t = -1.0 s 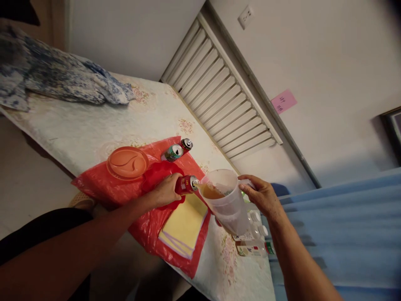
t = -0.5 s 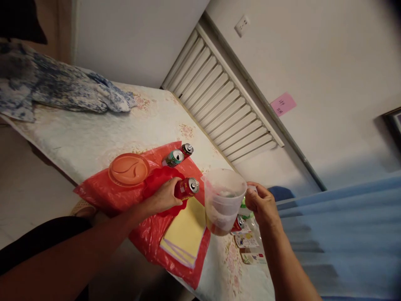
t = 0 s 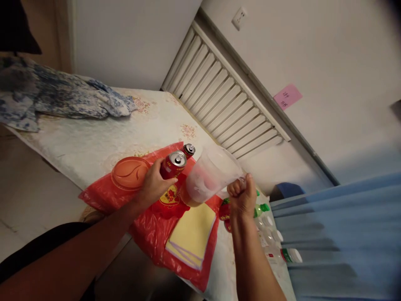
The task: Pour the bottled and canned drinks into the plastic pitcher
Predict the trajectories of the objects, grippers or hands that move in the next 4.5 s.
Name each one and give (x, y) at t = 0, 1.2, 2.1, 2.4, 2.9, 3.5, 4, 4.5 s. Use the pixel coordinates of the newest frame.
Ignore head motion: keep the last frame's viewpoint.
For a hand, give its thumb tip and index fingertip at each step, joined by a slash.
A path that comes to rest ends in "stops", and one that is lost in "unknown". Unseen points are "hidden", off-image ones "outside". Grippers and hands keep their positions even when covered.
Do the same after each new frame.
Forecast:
clear plastic pitcher: (206, 177) (191, 178) stops
red drink can: (173, 165) (208, 240) (252, 261) (252, 246) (248, 239) (247, 237) (248, 234) (249, 234)
left hand: (176, 177)/(169, 160) (207, 254)/(199, 225) (201, 232)/(200, 225) stops
right hand: (249, 172)/(246, 185) (213, 272)/(219, 236) (249, 262)/(253, 253) (250, 247)/(254, 241) (242, 241)/(250, 236) stops

